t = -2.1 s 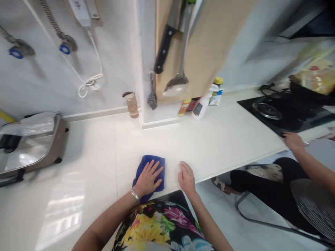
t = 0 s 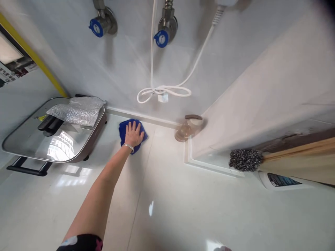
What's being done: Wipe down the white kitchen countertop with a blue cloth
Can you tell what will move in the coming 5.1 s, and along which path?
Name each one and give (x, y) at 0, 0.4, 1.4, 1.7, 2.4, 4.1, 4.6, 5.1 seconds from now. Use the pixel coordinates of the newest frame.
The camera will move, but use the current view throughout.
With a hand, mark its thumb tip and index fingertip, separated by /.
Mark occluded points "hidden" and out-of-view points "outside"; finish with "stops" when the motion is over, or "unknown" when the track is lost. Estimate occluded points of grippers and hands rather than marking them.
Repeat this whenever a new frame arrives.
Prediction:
blue cloth: (132, 135) (160, 148) (150, 236) (97, 217) (154, 176) outside (27, 196) (92, 201)
left hand: (143, 132)/(139, 124) (171, 150)/(170, 139) (163, 247)/(168, 225) (111, 208)/(110, 191) (168, 176)/(164, 162) (6, 225)/outside (38, 181)/(19, 185) (107, 189)/(98, 178)

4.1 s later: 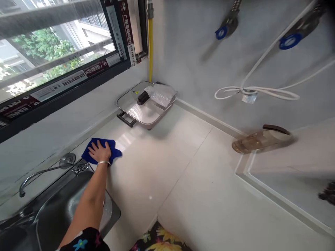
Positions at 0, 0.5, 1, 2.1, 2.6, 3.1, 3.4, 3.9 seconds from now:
blue cloth: (101, 151) (115, 134) (148, 155) (210, 171) (214, 143) (215, 143) (215, 172) (261, 244)
left hand: (107, 143)/(98, 142) (122, 128)/(113, 126) (159, 153)/(155, 143) (223, 177)/(228, 167) (227, 147)/(228, 137) (226, 147)/(227, 138) (228, 180)/(230, 168) outside/(284, 245)

